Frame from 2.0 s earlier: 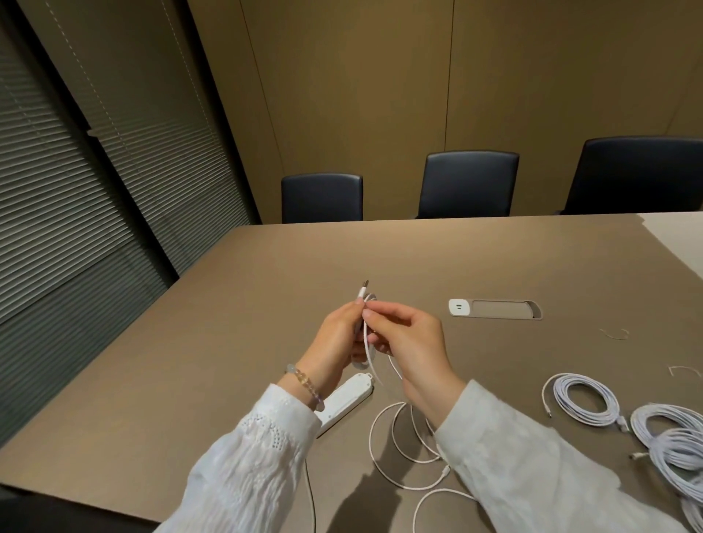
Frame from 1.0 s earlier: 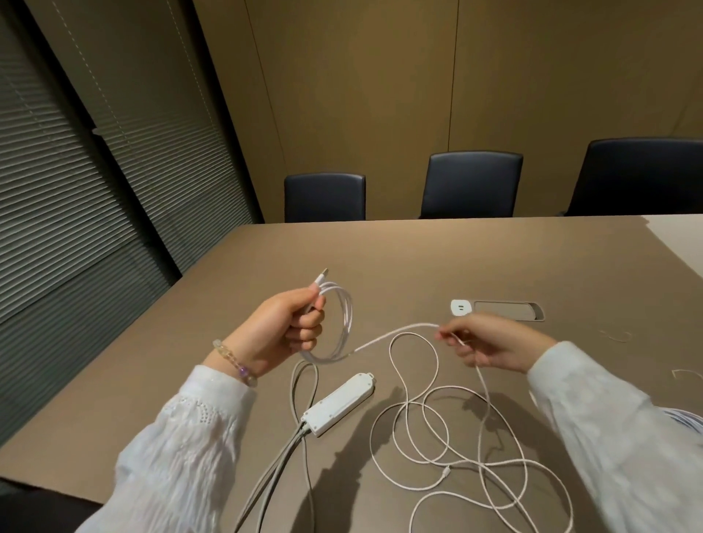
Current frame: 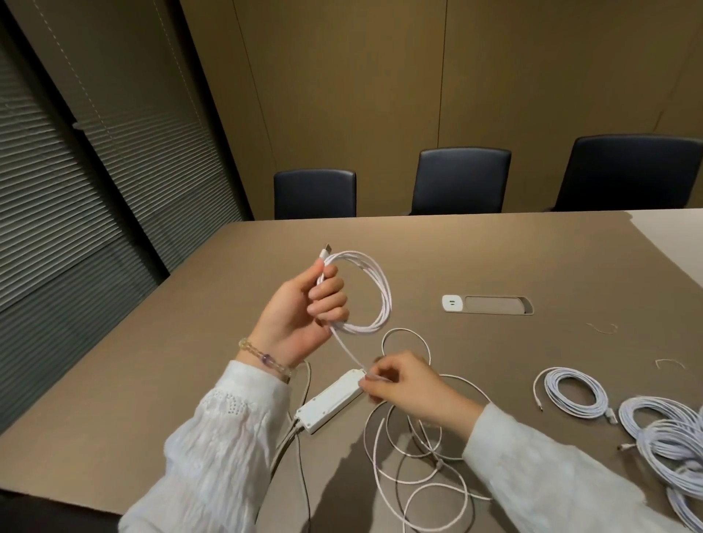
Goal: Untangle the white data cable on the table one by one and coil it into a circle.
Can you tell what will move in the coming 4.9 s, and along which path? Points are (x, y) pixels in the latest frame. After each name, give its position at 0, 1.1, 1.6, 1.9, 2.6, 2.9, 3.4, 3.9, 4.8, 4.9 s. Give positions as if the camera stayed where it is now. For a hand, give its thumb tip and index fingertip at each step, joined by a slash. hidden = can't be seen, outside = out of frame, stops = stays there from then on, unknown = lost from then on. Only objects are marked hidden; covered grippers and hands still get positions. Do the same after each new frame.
white data cable: (358, 302) (348, 321) (370, 324) (367, 309) (368, 311) (359, 300) (326, 279) (337, 314) (357, 310) (358, 309)
left hand: (329, 261)/(330, 276) (319, 278)/(315, 295) (358, 269)/(373, 305) (351, 271)/(352, 293) (348, 274)/(339, 291) (334, 265)/(323, 284) (287, 238)/(275, 258) (309, 273)/(296, 297) (327, 282)/(336, 294) (325, 284)/(331, 299)
right hand: (358, 384)/(368, 393) (433, 290)/(432, 298) (371, 294)/(363, 288) (367, 306)/(389, 297) (383, 297)/(384, 279) (392, 288)/(376, 287) (366, 377)/(369, 390) (365, 313)/(349, 307) (370, 290)/(373, 313) (371, 291)/(375, 312)

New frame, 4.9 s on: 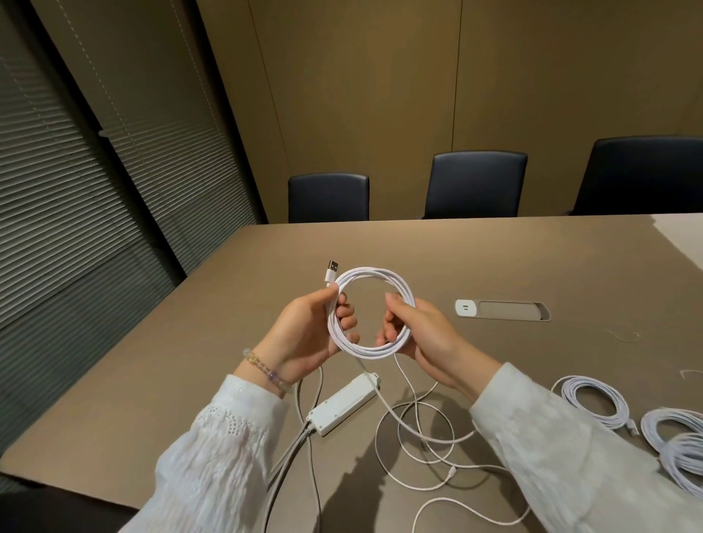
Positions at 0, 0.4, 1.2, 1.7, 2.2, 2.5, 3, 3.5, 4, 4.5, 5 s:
white data cable: (371, 313) (370, 316) (323, 317) (356, 309) (331, 305) (352, 298) (363, 304) (363, 302) (311, 289) (300, 307) (354, 316)
left hand: (339, 288)/(345, 303) (342, 282)/(355, 294) (296, 280)/(296, 295) (328, 276)/(341, 295) (298, 275)/(310, 287) (314, 272)/(324, 284) (328, 268)/(336, 293) (332, 268)/(333, 295) (276, 252)/(275, 276) (273, 270)/(272, 294) (328, 268)/(351, 301)
right hand: (384, 296)/(388, 316) (375, 310)/(374, 327) (430, 314)/(437, 329) (357, 352)/(369, 357) (353, 385)/(350, 360) (379, 317)/(371, 334) (397, 305)/(410, 317) (388, 299)/(384, 286) (400, 352)/(407, 365) (437, 276)/(428, 290) (349, 302)/(342, 299)

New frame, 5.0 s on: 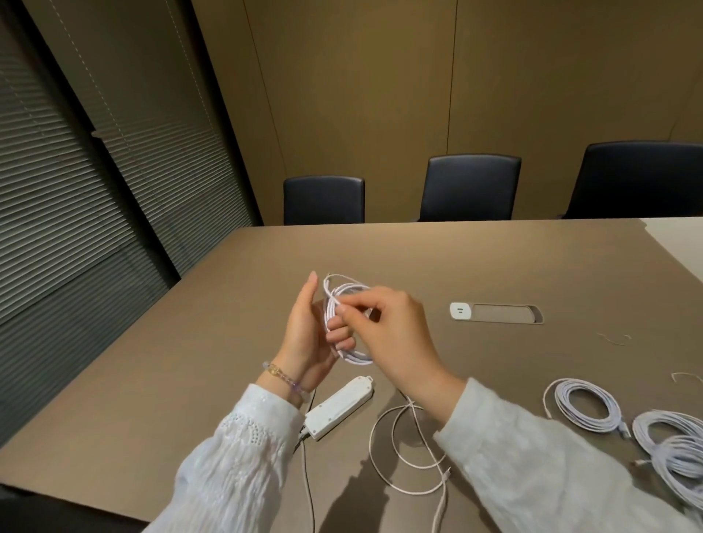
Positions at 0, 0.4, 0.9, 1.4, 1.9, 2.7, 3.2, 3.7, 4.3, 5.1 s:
white data cable: (347, 320) (357, 300) (307, 306) (368, 337) (360, 311) (350, 361) (373, 350) (353, 308) (350, 317) (351, 362)
left hand: (321, 272)/(345, 305) (326, 269)/(322, 295) (283, 269)/(280, 292) (351, 291)/(363, 328) (335, 280)/(339, 302) (369, 331)/(353, 344) (365, 306)/(393, 328) (329, 286)/(324, 302) (331, 272)/(322, 297) (360, 310)/(355, 347)
right hand: (342, 306)/(335, 304) (335, 357)/(348, 356) (432, 347)/(453, 349) (360, 318)/(361, 317) (353, 374)/(366, 360) (412, 338)/(420, 335) (365, 325)/(378, 317) (353, 370)/(361, 380) (366, 392)/(396, 406) (390, 303)/(386, 304)

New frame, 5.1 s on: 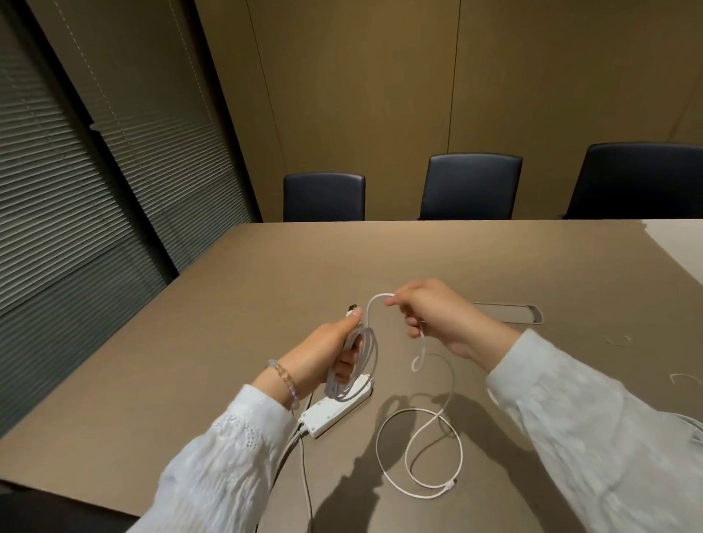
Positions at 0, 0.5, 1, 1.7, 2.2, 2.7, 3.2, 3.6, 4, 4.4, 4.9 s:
white data cable: (353, 360) (358, 309) (331, 321) (359, 353) (377, 334) (374, 304) (339, 311) (313, 311) (336, 345) (364, 312) (363, 313)
left hand: (362, 308)/(356, 345) (343, 275)/(344, 297) (323, 280)/(312, 298) (370, 308)/(364, 334) (369, 295)/(377, 320) (348, 262)/(352, 283) (317, 264)/(319, 287) (297, 265)/(294, 289) (332, 293)/(339, 326) (349, 280)/(376, 317) (340, 278)/(347, 286)
right hand: (392, 301)/(388, 303) (343, 367)/(360, 353) (398, 381)/(422, 386) (385, 319)/(377, 317) (354, 321)/(391, 313) (349, 408)/(362, 374) (406, 351)/(428, 369) (455, 326)/(481, 336) (423, 278)/(405, 281) (345, 332)/(344, 321) (381, 383)/(379, 380)

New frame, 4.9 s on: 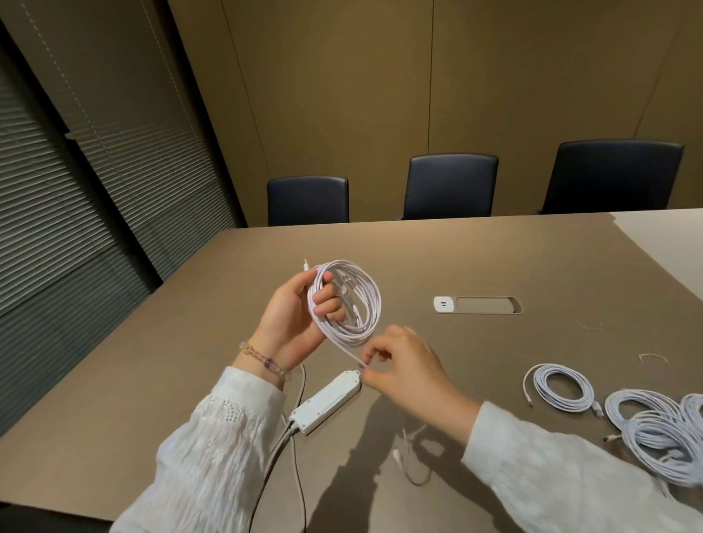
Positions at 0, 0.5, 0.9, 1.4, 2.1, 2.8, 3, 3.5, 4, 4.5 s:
white data cable: (345, 303) (345, 323) (353, 339) (382, 350) (381, 363) (479, 368) (535, 339) (624, 333) (632, 345) (622, 347)
white twist tie: (654, 356) (654, 356) (654, 356) (654, 356) (654, 356) (654, 356) (654, 356) (653, 355) (653, 353) (637, 346)
left hand: (322, 271)/(328, 279) (321, 287)/(324, 296) (331, 304)/(334, 313) (371, 316)/(364, 329) (364, 280)/(381, 329) (479, 354)/(472, 361) (528, 332)/(531, 336) (603, 299)/(605, 317) (603, 313)/(618, 333) (595, 320)/(610, 334)
right hand: (365, 370)/(363, 367) (408, 328)/(413, 322) (433, 281)/(436, 268) (382, 297)/(368, 290) (375, 332)/(354, 276) (487, 336)/(501, 341) (551, 315)/(563, 323) (656, 314)/(641, 324) (677, 355)/(666, 351) (650, 348)/(655, 348)

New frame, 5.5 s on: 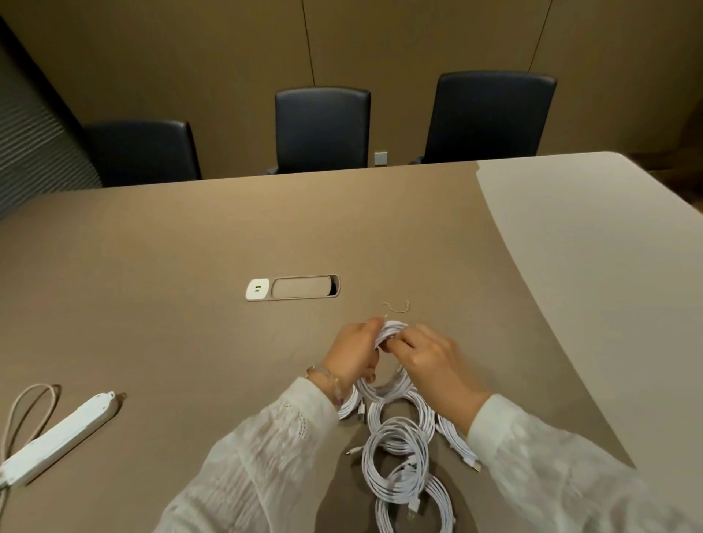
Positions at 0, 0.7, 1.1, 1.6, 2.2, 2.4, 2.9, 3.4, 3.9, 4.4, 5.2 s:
white data cable: (384, 360) (390, 395) (386, 408) (383, 420) (359, 460) (350, 476) (369, 374) (372, 390) (375, 379) (367, 351) (358, 329)
white twist tie: hidden (393, 337) (393, 348) (392, 356) (380, 389) (382, 383) (387, 369) (391, 357) (405, 340) hidden hidden
left hand: (381, 318)/(384, 344) (389, 333)/(389, 362) (400, 386)/(392, 378) (395, 386)/(390, 398) (382, 407)/(380, 428) (381, 430)/(376, 445) (393, 366)/(383, 361) (398, 365)/(384, 369) (367, 369)/(363, 342) (348, 341)/(357, 337) (342, 315)/(343, 320)
right hand: (405, 368)/(392, 353) (391, 358)/(391, 332) (389, 369)/(395, 349) (396, 370)/(386, 365) (380, 396)/(379, 397) (368, 399)/(370, 402) (396, 349)/(395, 356) (388, 355)/(384, 343) (394, 355)/(397, 346) (396, 352)/(402, 350) (420, 313)/(407, 306)

